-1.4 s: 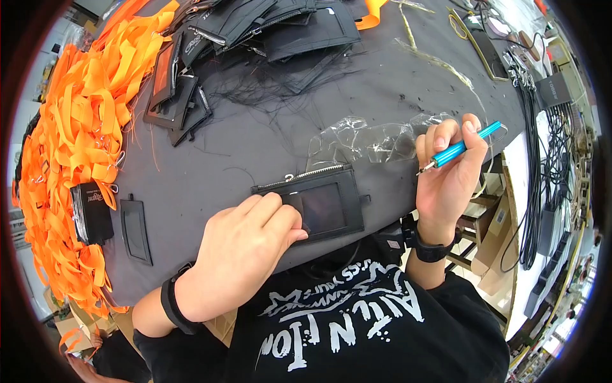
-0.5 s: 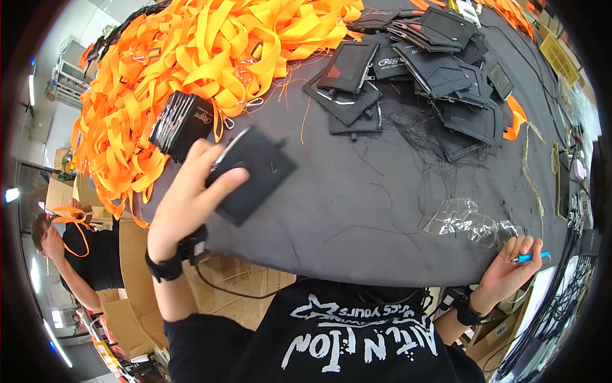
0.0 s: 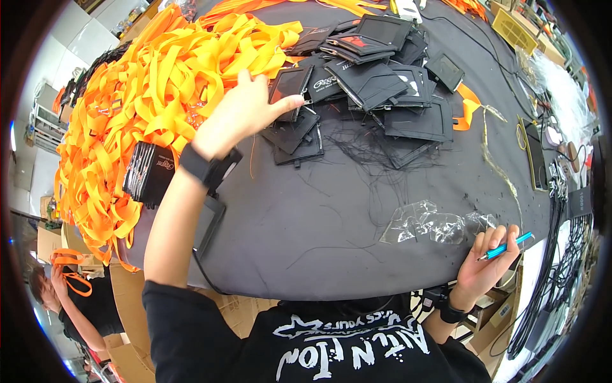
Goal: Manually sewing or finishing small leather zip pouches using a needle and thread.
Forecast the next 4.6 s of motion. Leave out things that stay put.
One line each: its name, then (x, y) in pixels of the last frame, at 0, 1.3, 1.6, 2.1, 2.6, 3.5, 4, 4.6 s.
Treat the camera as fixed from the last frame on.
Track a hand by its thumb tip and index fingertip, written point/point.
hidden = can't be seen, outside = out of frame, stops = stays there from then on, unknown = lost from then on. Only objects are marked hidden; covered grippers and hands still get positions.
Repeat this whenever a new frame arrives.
blue pen-shaped thread burner: (504, 248) (484, 251) (444, 234) (431, 230) (436, 232) (424, 258) (393, 243) (386, 243)
black leather zip pouch: (290, 90) (331, 231) (350, 244) (351, 243) (350, 245) (371, 235) (362, 229) (362, 229)
left hand: (295, 102)/(261, 85) (373, 237)/(368, 228) (365, 223)/(359, 218) (368, 229)/(360, 223) (367, 229)/(359, 225) (319, 248)/(335, 235) (306, 241)/(314, 233) (295, 233)/(305, 222)
right hand: (516, 232)/(509, 232) (495, 229)/(490, 231) (457, 216)/(449, 214) (439, 217)/(439, 210) (447, 215)/(445, 205) (449, 245)/(435, 219) (406, 233)/(405, 221) (385, 233)/(401, 222)

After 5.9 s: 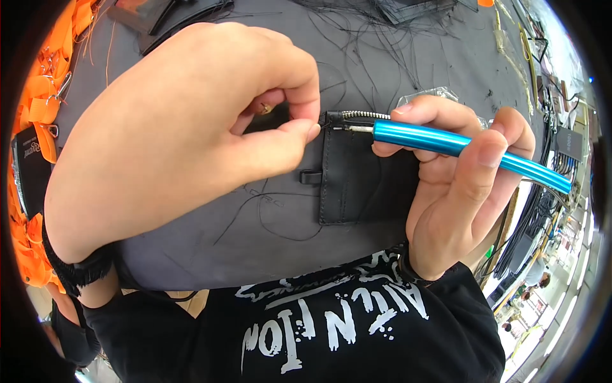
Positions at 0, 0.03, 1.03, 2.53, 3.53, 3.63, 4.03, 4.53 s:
blue pen-shaped thread burner: (464, 146) (462, 146) (461, 145) (497, 157) (474, 135) (472, 136) stops
black leather zip pouch: (378, 169) (378, 169) (378, 169) (420, 86) (409, 77) stops
left hand: (296, 135)/(286, 126) (293, 138)/(283, 130) (279, 123)/(282, 107) (326, 127)/(352, 81) (273, 118)/(252, 103) (280, 130)/(260, 110) (279, 125)/(264, 106) (264, 145)/(253, 129)
right hand: (520, 151)/(484, 102) (518, 153)/(482, 102) (516, 150)/(480, 106) (527, 131)/(507, 110) (488, 135)/(484, 106) (486, 133)/(481, 105) stops

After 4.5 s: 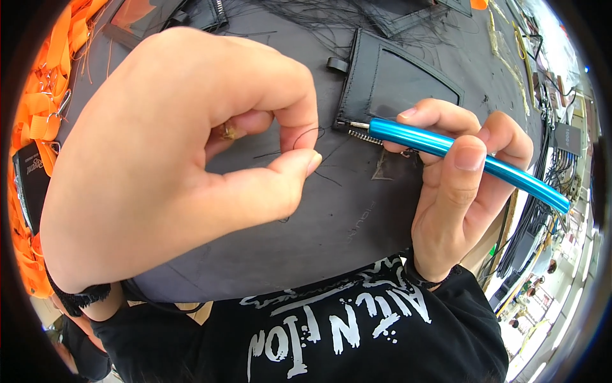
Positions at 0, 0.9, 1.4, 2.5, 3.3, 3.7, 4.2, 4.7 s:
blue pen-shaped thread burner: (465, 154) (526, 180) (490, 179) (458, 152) (459, 150) (466, 152) (462, 149) (457, 150)
black leather zip pouch: (400, 93) (398, 137) (405, 173) (383, 184) stops
left hand: (265, 166)/(254, 151) (321, 145)/(307, 56) (293, 186)/(330, 130) (266, 134)/(270, 122) (255, 133)/(259, 127) (313, 127)/(291, 119) (262, 72)/(226, 70) (234, 34)/(209, 31)
right hand: (476, 152)/(474, 120) (548, 165)/(535, 159) (528, 154)/(500, 133) (464, 131)/(453, 116) (463, 127)/(451, 112) (487, 129)/(462, 107) (465, 131)/(456, 112) (468, 130)/(451, 112)

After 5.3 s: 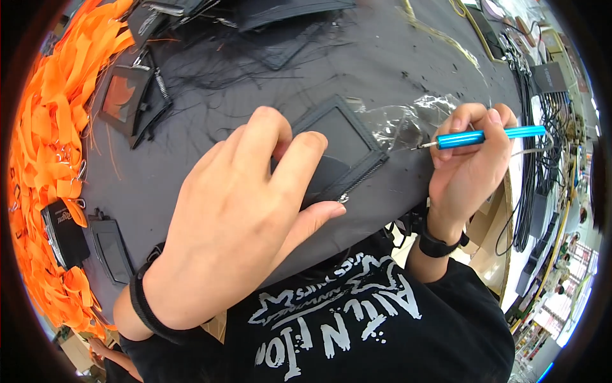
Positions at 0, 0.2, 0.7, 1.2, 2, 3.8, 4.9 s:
blue pen-shaped thread burner: (483, 136) (470, 125) (463, 123) (461, 122) (483, 133) (475, 134) (477, 140)
black leather zip pouch: (320, 158) (339, 150) (357, 154) (357, 157) (105, 161) (114, 248) (114, 248)
black leather zip pouch: (125, 98) (125, 98) (125, 98) (125, 98) (125, 98) (132, 94) (239, 167)
left hand: (329, 219)/(315, 144) (353, 201)/(351, 163) (340, 153)/(338, 142) (333, 127)/(328, 116) (92, 225)/(79, 183) (124, 121)/(130, 63) (259, 220)/(268, 178)
right hand: (495, 107)/(492, 113) (471, 99)/(470, 104) (458, 98)/(454, 101) (459, 97)/(454, 96) (492, 113)/(477, 94) (483, 112)/(473, 105) (485, 113)/(477, 114)

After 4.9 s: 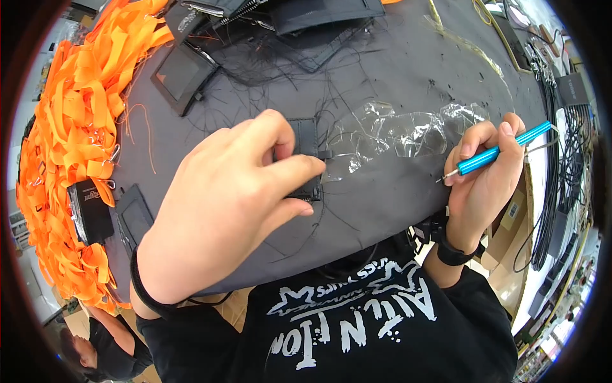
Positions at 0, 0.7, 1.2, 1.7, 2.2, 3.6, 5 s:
blue pen-shaped thread burner: (499, 149) (412, 157) (416, 157) (416, 154) (420, 153) (418, 138) (354, 166)
black leather zip pouch: (273, 161) (281, 161) (286, 160) (287, 161) (267, 160) (288, 192) (305, 146)
left hand: (287, 212)/(300, 172) (291, 181)/(282, 173) (292, 185)/(269, 178) (290, 185)/(267, 177) (169, 84)/(160, 84) (297, 147)/(278, 141) (245, 180)/(241, 178)
right hand: (507, 122)/(500, 123) (414, 117)/(408, 118) (423, 117)/(416, 108) (423, 114)/(416, 109) (439, 121)/(420, 102) (430, 107)/(415, 89) (360, 156)/(363, 128)

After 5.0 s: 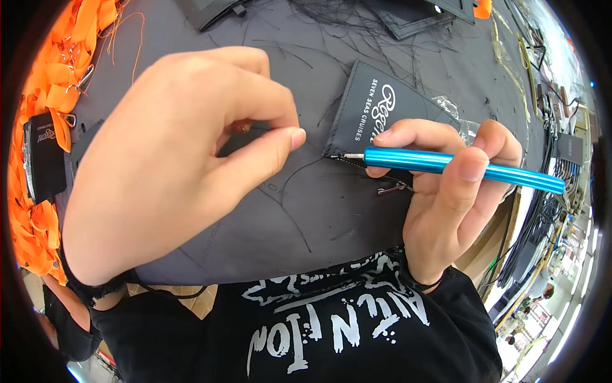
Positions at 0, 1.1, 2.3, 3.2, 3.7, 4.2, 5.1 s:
blue pen-shaped thread burner: (457, 165) (500, 194) (493, 164) (486, 165) (499, 175) (495, 161) (486, 150)
black leather zip pouch: (397, 120) (417, 139) (374, 107) (364, 109) (365, 108) (390, 145) (416, 146)
left hand: (278, 140)/(272, 135) (343, 167)/(401, 80) (348, 173)/(368, 152) (322, 192)/(341, 168) (372, 84)/(359, 54) (379, 117)/(372, 104) (420, 119)/(398, 112)
right hand: (490, 162)/(464, 127) (520, 170)/(500, 165) (508, 143)/(488, 135) (502, 139)/(483, 129) (526, 154)/(508, 130) (521, 145)/(501, 130) (515, 131)/(487, 110)

